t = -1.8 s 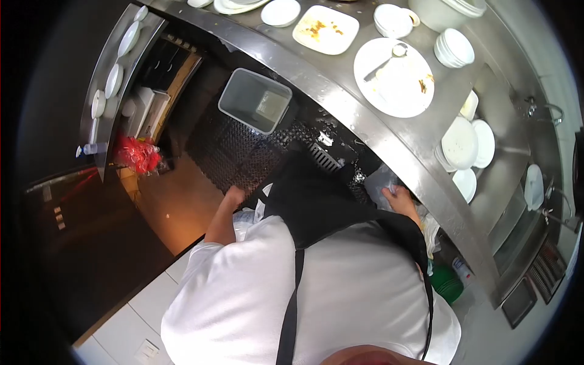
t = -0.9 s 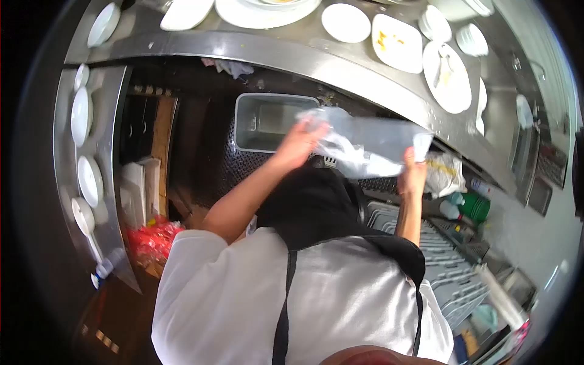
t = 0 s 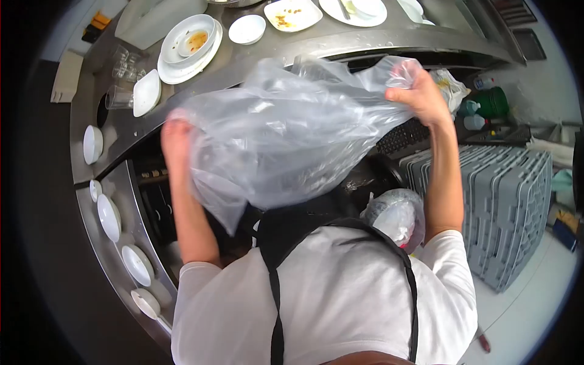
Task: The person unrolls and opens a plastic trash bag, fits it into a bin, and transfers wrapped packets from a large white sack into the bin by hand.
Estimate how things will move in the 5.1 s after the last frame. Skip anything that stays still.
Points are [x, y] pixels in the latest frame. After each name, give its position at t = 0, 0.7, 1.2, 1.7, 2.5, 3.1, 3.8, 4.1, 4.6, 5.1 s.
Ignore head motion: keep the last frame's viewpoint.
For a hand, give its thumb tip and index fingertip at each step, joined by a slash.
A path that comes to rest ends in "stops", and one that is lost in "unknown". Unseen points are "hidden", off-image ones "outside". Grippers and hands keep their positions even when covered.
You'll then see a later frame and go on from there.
clear plastic trash bag: [287, 135] [227, 176] [206, 174] [206, 180] [225, 177] [248, 155] [272, 146] [286, 140] [283, 146] [272, 144]
left hand: [183, 119]/[185, 115] [167, 160]/[188, 155] [105, 199]/[100, 173] [129, 201]/[141, 157] [204, 189]/[187, 153] [189, 153]/[175, 148] [269, 166]/[268, 156] [276, 145]/[275, 138] [274, 139]/[273, 136] [242, 134]/[240, 128]
right hand: [383, 94]/[390, 75] [266, 144]/[262, 141] [345, 189]/[359, 182] [283, 136]/[295, 131] [223, 148]/[238, 122] [317, 156]/[321, 148] [287, 171]/[292, 173] [290, 151]/[303, 134] [308, 150]/[311, 151] [284, 154]/[292, 155]

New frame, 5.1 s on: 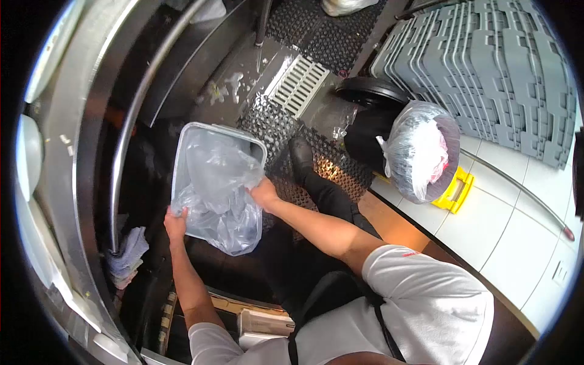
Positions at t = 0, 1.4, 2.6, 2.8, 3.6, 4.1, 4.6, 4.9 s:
clear plastic trash bag: [222, 190] outside outside [400, 4] [404, 10] [382, 18] [398, 16] [368, 14]
gray rectangular bin: [219, 181] [386, 23] [386, 23] [386, 23] [386, 23] [386, 23] [386, 23] [372, 19]
left hand: [183, 210]/[174, 204] outside outside outside outside outside [366, 7]/[359, 1] [333, 2]/outside
right hand: [245, 188]/[255, 176] [443, 24]/[457, 29] outside outside [424, 31]/[431, 49] [413, 72]/[407, 77] [417, 21]/[430, 25] [417, 25]/[406, 30]

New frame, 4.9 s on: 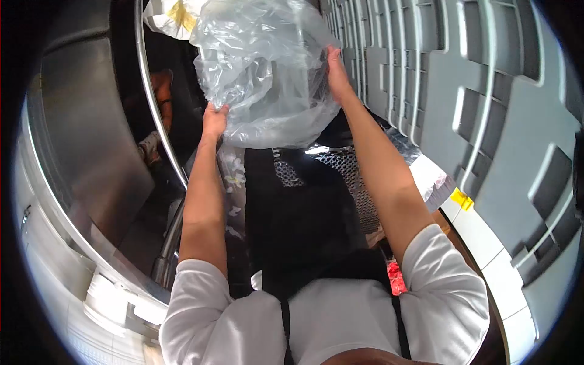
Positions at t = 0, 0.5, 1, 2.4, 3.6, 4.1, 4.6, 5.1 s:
clear plastic trash bag: [269, 73] [280, 81] [292, 68] [284, 76] [303, 67] [303, 74] [294, 64] [300, 30]
gray rectangular bin: [278, 68] [281, 74] [303, 50] [298, 79] [317, 63] [321, 74] [312, 66] [303, 42]
large white sack with yellow stripe: [172, 17] [172, 17] [172, 17] [172, 17] outside outside outside outside
large white wrapped packet: hidden hidden hidden hidden hidden hidden [180, 10] outside
left hand: [228, 105]/[222, 98] [243, 103]/[237, 96] [236, 79]/[200, 74] [266, 3]/[265, 14] outside outside [194, 17]/[182, 19] outside
right hand: [330, 49]/[326, 47] [307, 147]/[323, 127] [343, 136]/[356, 128] [317, 133]/[318, 131] [316, 113]/[305, 122] [315, 116]/[310, 123] [312, 111]/[302, 127] [232, 16]/[255, 11]

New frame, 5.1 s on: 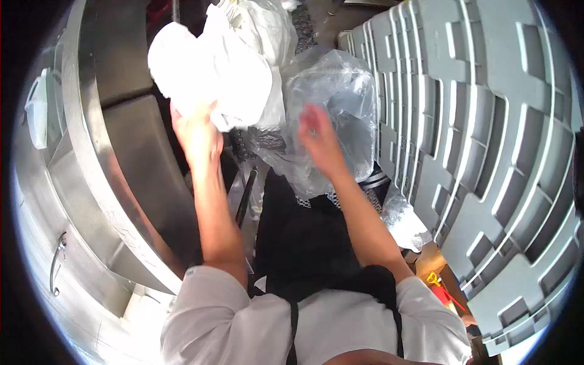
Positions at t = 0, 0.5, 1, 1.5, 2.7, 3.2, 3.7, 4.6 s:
clear plastic trash bag: [330, 114] [330, 114] [330, 114] [330, 114] [330, 114] [324, 121] [330, 120] [326, 152]
small white wrapped packet: hidden [345, 165] [354, 176] [328, 111] [323, 125] hidden hidden hidden
large white wrapped packet: [212, 78] [273, 170] [260, 166] [286, 168] [314, 177] [327, 120] [320, 119] [320, 119]
left hand: [212, 97]/[190, 80] [268, 204]/[265, 178] [262, 188]/[258, 170] [285, 189]/[277, 167] [313, 201]/[310, 180] [314, 152]/[286, 143] [294, 134]/[286, 137] [281, 174]/[245, 173]
right hand: [295, 128]/[305, 111] [344, 174]/[334, 162] [361, 184]/[373, 178] [325, 106]/[336, 106] [334, 162]/[325, 163] [332, 136]/[338, 128] [319, 176]/[326, 173] [314, 229]/[316, 218]

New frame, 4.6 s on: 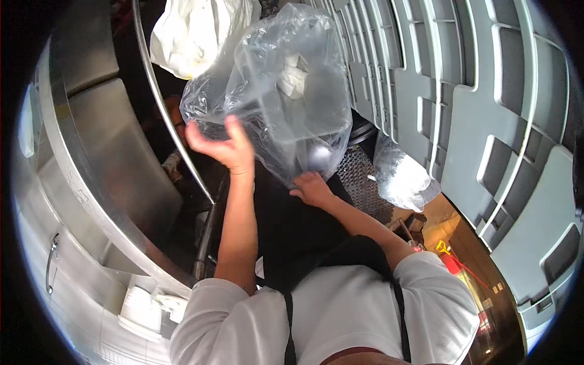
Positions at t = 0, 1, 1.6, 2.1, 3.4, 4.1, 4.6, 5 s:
clear plastic trash bag: [287, 96] [300, 80] stops
large white sack with yellow stripe: [196, 35] [196, 35] [196, 35] [196, 35] [196, 35] [208, 42] [208, 58] [212, 48]
white wrapped packet: [203, 26] [203, 26] [203, 41] [157, 72] [295, 77] hidden hidden hidden
left hand: [230, 117]/[193, 122] [209, 26]/[196, 23] [210, 48]/[200, 42] [172, 73]/[152, 78] [303, 102]/[288, 85] [205, 31]/[200, 27] [206, 34]/[203, 37] [214, 53]/[213, 55]
right hand: [295, 191]/[296, 179] [339, 121]/[341, 128] [339, 123]/[340, 130] [344, 119]/[350, 129] [312, 135]/[320, 128] [310, 142]/[312, 121] [313, 145]/[311, 121] [316, 146]/[313, 122]

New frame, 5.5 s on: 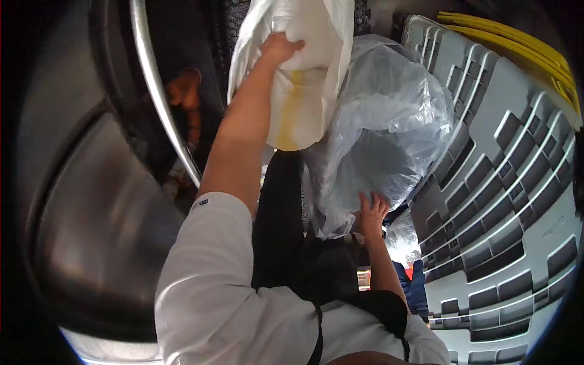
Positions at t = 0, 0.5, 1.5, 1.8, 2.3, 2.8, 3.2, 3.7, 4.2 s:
large white sack with yellow stripe: [294, 66] [317, 46] [338, 26] [338, 26] [321, 19] [322, 78] [319, 59] [285, 43] [261, 55]
white wrapped packet: [301, 41] [310, 52] [356, 123] [358, 128] stops
left hand: [305, 45]/[287, 41] [298, 55]/[283, 46] [384, 176]/[385, 158] [397, 125]/[403, 107] outside [257, 146]/[273, 131] [243, 26]/[178, 22] [327, 34]/[318, 29] [325, 17]/[307, 18]

